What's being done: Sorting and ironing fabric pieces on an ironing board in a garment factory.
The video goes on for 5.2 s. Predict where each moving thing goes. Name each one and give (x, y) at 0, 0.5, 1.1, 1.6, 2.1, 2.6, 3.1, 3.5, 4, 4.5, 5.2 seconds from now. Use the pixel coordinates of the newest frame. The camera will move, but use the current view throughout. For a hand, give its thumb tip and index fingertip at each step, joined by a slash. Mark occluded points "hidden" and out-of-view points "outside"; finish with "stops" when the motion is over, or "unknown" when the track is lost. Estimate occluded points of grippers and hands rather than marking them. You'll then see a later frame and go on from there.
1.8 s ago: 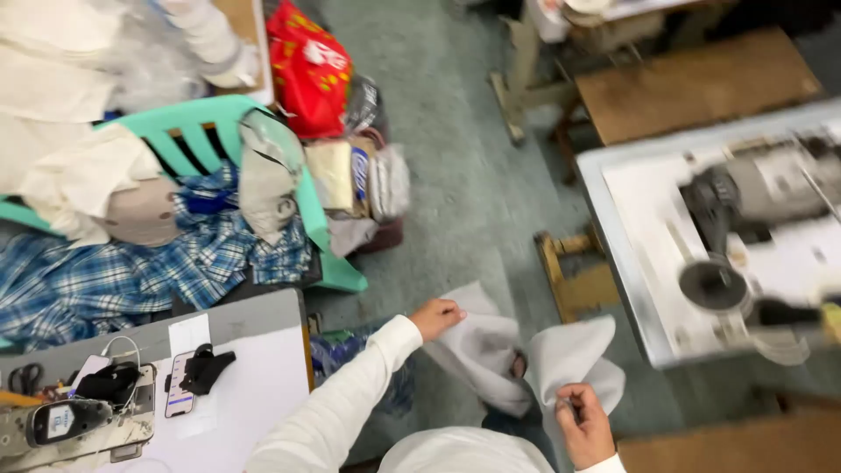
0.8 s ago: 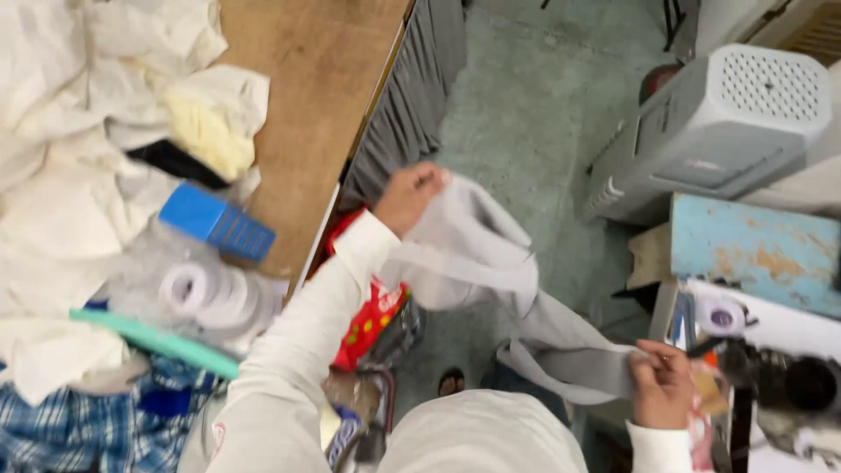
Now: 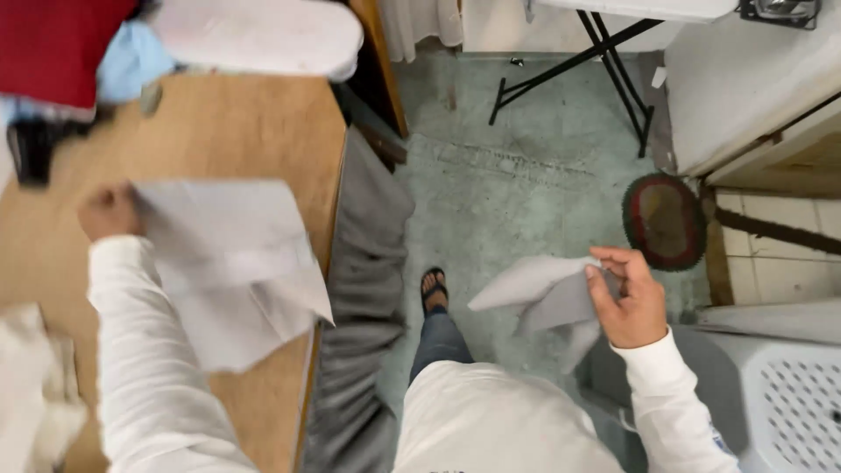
light gray fabric panel with dark gray band: (552, 300) (576, 112) outside outside outside outside outside outside outside outside outside
light gray fabric panel with pale band: (230, 269) (271, 171) stops
left hand: (126, 161)/(133, 186) (557, 88)/(571, 109) outside (613, 7)/outside (628, 16)/outside (640, 7)/outside (618, 3)/outside (609, 4)/outside (618, 6)/(608, 1) outside outside
right hand: (593, 274)/(598, 253) (641, 30)/(640, 14) outside outside outside outside outside (679, 47)/(684, 63) (629, 40)/(629, 50) outside outside

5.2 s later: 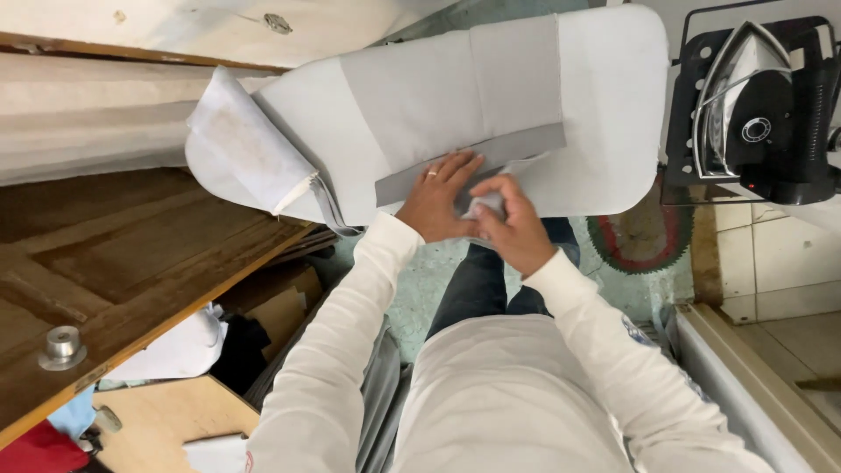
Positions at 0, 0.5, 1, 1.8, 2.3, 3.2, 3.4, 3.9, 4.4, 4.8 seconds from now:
light gray fabric panel with dark gray band: (463, 118) (437, 120) (459, 133) (451, 129) (461, 141) (470, 141) (472, 137) (467, 133) (467, 139) (479, 132)
black and chrome steam iron: (752, 112) (752, 112) (752, 112) (752, 112) (752, 112) (752, 112) (752, 112) (752, 112) (698, 133) (586, 126)
left hand: (490, 236)/(484, 158) (376, 170)/(390, 163) (456, 247)/(477, 204) (395, 207)/(424, 168) (474, 307)/(475, 255) (496, 188)/(474, 150) (447, 190)/(415, 157) (550, 178)/(523, 140) (524, 163)/(496, 136) (497, 159)/(475, 139)
right hand: (480, 204)/(477, 186) (495, 163)/(498, 131) (492, 175)/(494, 169) (498, 187)/(496, 178) (523, 205)/(525, 201) (537, 184)/(532, 138) (542, 184)/(542, 138) outside (688, 107)/(718, 123) (547, 147)/(597, 112)

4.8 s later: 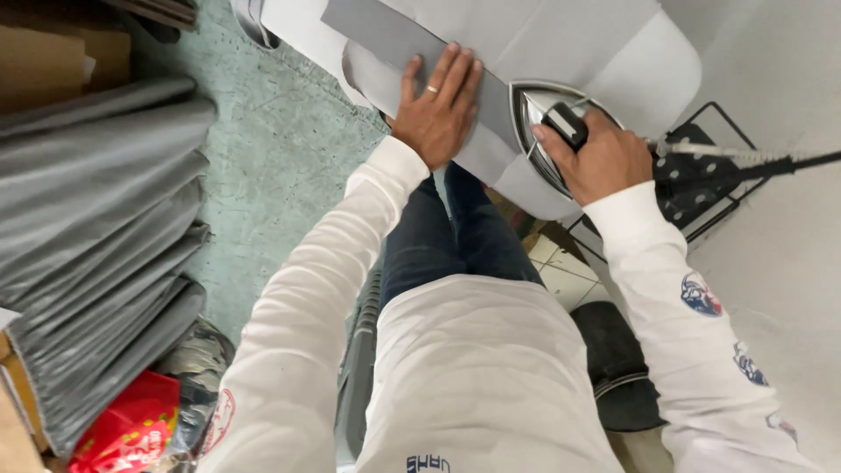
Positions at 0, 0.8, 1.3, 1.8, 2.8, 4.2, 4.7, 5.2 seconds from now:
light gray fabric panel with dark gray band: (486, 59) (502, 32) (465, 74) (460, 6) (477, 30) outside stops
black and chrome steam iron: (568, 138) (533, 87) (497, 48) (508, 69) (545, 106) (439, 32) (487, 70) (522, 120)
left hand: (479, 101)/(478, 62) (431, 61)/(421, 17) (394, 30)/outside (397, 19)/(399, 3) (420, 53)/(424, 12) outside unknown
right hand: (537, 132)/(587, 133) (488, 95)/(542, 85) (442, 55)/(507, 42) (470, 84)/(531, 79) (509, 112)/(561, 103) (376, 41)/(437, 37) (418, 81)/(474, 91) (474, 138)/(516, 138)

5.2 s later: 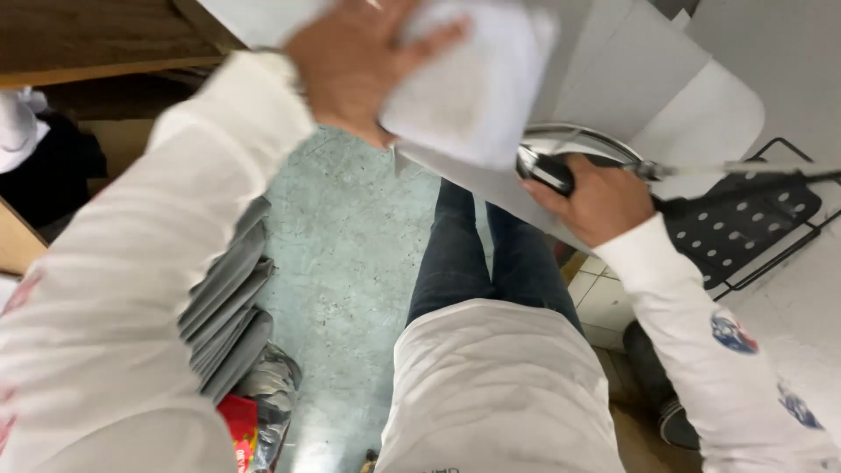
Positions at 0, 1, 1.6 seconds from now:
black and chrome steam iron: (572, 160) (513, 115) (574, 175)
stained white cloth pressing pad: (453, 79) (268, 12) (371, 32)
left hand: (396, 147)/(455, 22) (289, 50)/outside (344, 116)/outside
right hand: (527, 186)/(566, 177) (458, 132)/(511, 130) (528, 197)/(576, 193)

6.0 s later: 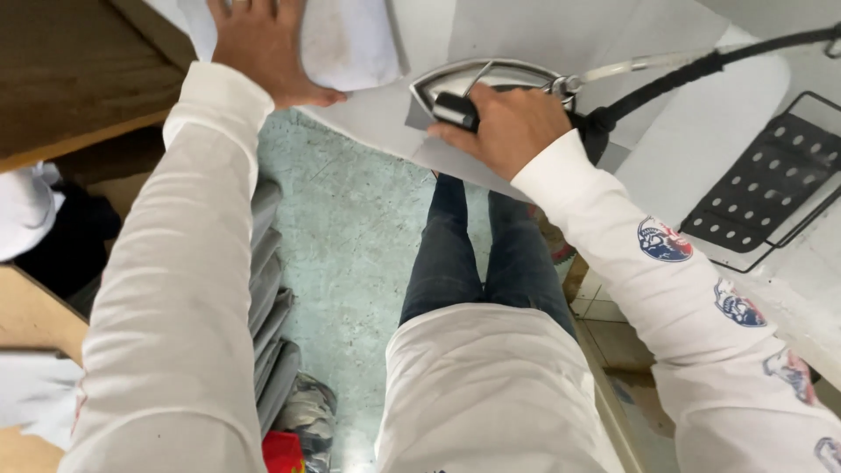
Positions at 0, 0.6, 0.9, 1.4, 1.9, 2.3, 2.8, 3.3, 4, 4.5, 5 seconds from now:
light gray fabric panel with dark gray band: (559, 59) (559, 59) (559, 59) (559, 59) (559, 59) (559, 59) (559, 59) (539, 93) (544, 135) (793, 398) (648, 343)
black and chrome steam iron: (493, 102) (591, 154) (598, 162) (640, 168) (751, 238) (758, 188) (766, 193) stops
stained white cloth pressing pad: hidden (449, 92) (451, 90) (448, 83) (564, 147) (561, 147) (550, 155) (475, 95) (320, 53) stops
right hand: (434, 131)/(486, 113) (546, 181)/(590, 168) (557, 186)/(599, 171) (599, 175)/(628, 187) (803, 196)/(773, 239) (830, 146)/(785, 183) (691, 200)/(733, 183) (515, 221)/(542, 210) (531, 247)/(530, 245) outside (674, 241)/(632, 201)

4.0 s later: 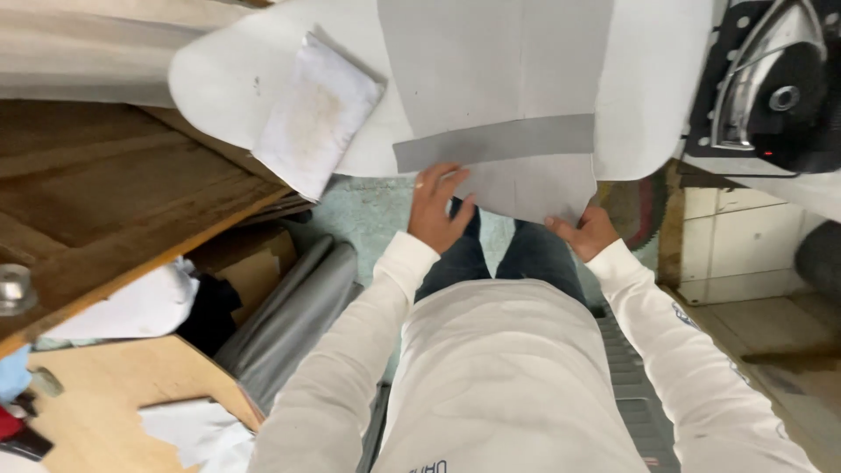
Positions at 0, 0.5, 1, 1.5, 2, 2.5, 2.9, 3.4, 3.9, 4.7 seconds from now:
light gray fabric panel with dark gray band: (499, 112) (770, 266) (574, 258) (328, 446) (218, 400) (177, 339) (173, 342) (188, 334) (197, 332) (140, 360)
light gray fabric panel with pale band: (197, 434) (197, 434) (197, 434) (197, 434) (197, 434) (211, 468) outside stops
left hand: (472, 195)/(469, 173) (794, 218)/(779, 186) outside outside outside (261, 407)/(252, 423) (235, 354)/(209, 357) (241, 360)/(212, 371) (279, 331)/(234, 329) (86, 423)/(96, 428)
right hand: (547, 220)/(550, 219) outside (551, 143)/(489, 121) (394, 366)/(388, 361) (209, 352)/(196, 340) (220, 333)/(198, 327) (204, 329)/(187, 317) (197, 297)/(183, 292) (253, 302)/(265, 291) (199, 321)/(198, 314)

